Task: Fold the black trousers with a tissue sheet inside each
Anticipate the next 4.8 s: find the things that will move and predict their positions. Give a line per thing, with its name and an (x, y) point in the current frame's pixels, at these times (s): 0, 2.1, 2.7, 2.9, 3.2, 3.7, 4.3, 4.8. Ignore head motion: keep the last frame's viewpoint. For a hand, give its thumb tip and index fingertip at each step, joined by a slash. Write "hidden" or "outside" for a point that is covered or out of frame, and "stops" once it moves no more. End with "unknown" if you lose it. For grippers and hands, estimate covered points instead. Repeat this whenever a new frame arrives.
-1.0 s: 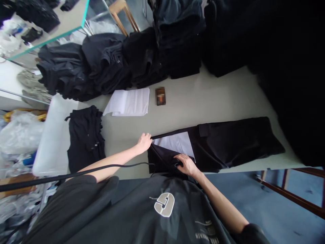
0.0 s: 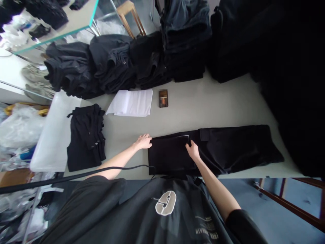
black trousers: (213, 150) (169, 161) (169, 152) (169, 150) (170, 151) (171, 152) (173, 155) (173, 155)
right hand: (187, 144)/(186, 144) (188, 171)/(185, 159) (187, 171)/(187, 160) (192, 167)/(188, 157) (195, 167)/(190, 157) (206, 171)/(199, 161) (208, 130)/(209, 129) (207, 130)/(208, 132)

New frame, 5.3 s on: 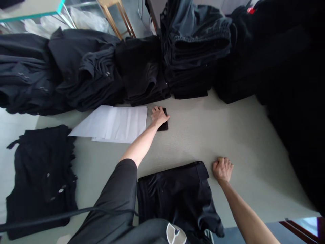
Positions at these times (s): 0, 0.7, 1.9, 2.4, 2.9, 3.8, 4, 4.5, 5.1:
black trousers: (178, 197) (178, 197) (186, 196) (313, 233) outside hidden hidden hidden hidden
left hand: (171, 116)/(162, 109) (161, 128)/(161, 113) unknown
right hand: (217, 161)/(217, 161) (216, 161)/(217, 161) (218, 185)/(215, 177) outside unknown

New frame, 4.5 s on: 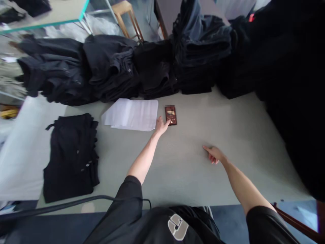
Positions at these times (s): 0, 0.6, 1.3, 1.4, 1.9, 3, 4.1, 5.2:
black trousers: (71, 156) (72, 157) (95, 167) (100, 168) stops
left hand: (167, 123)/(162, 118) (83, 178)/(83, 178) unknown

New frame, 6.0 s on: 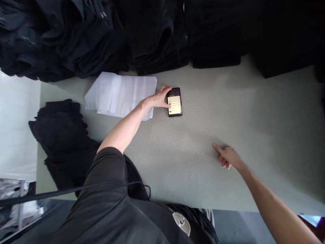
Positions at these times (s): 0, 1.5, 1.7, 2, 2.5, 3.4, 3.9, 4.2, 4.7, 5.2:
black trousers: (74, 165) (74, 165) (74, 165) (74, 165) (74, 165) (102, 178) (119, 200) (167, 203) (165, 210) (167, 212)
black smartphone: (175, 102) (174, 102) (174, 102) (173, 100) (170, 95) (173, 94) stops
left hand: (171, 109)/(174, 88) (186, 100)/(178, 86) (188, 101)/(178, 87) (186, 99)/(173, 85) (182, 91)/(170, 79) (142, 173)/(132, 166) (171, 191)/(174, 178) (201, 218)/(207, 213) (222, 194)/(211, 175) (202, 199)/(202, 186)
right hand: (212, 144)/(219, 161) (212, 144)/(218, 160) (213, 145)/(219, 161) (213, 145)/(219, 161) (213, 144)/(219, 161) (214, 146)/(219, 161) (217, 151)/(216, 161) (229, 163)/(223, 164) (214, 183)/(212, 178) (221, 191)/(214, 184)

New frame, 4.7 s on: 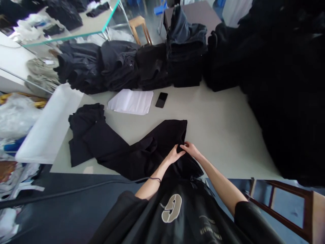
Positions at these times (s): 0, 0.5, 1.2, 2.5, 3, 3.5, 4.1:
black trousers: (147, 150) (147, 149) (149, 154) (198, 157) (200, 153) (194, 139) (193, 137)
left hand: (185, 151)/(182, 144) (171, 149)/(173, 146) (187, 160)/(193, 152) (139, 164)/(140, 164) (114, 154)/(117, 149) (115, 140)/(110, 135) (145, 164)/(148, 158)
right hand: (181, 146)/(182, 146) (183, 145)/(181, 146) (191, 150)/(191, 151) unknown

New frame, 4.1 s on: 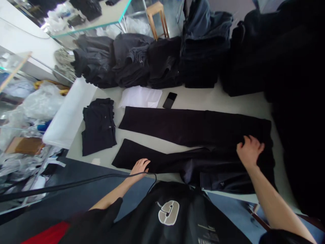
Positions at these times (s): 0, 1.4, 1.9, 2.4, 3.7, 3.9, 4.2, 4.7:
black trousers: (198, 146) (193, 147) (189, 148) (184, 148) (182, 151) (183, 151) (182, 151) (180, 147)
right hand: (239, 146)/(241, 139) (229, 183)/(236, 174) (227, 182)/(236, 174) (231, 182)/(238, 175) (272, 166)/(273, 166) (275, 168)/(277, 166) (266, 171)/(263, 166) (264, 196)/(265, 197)

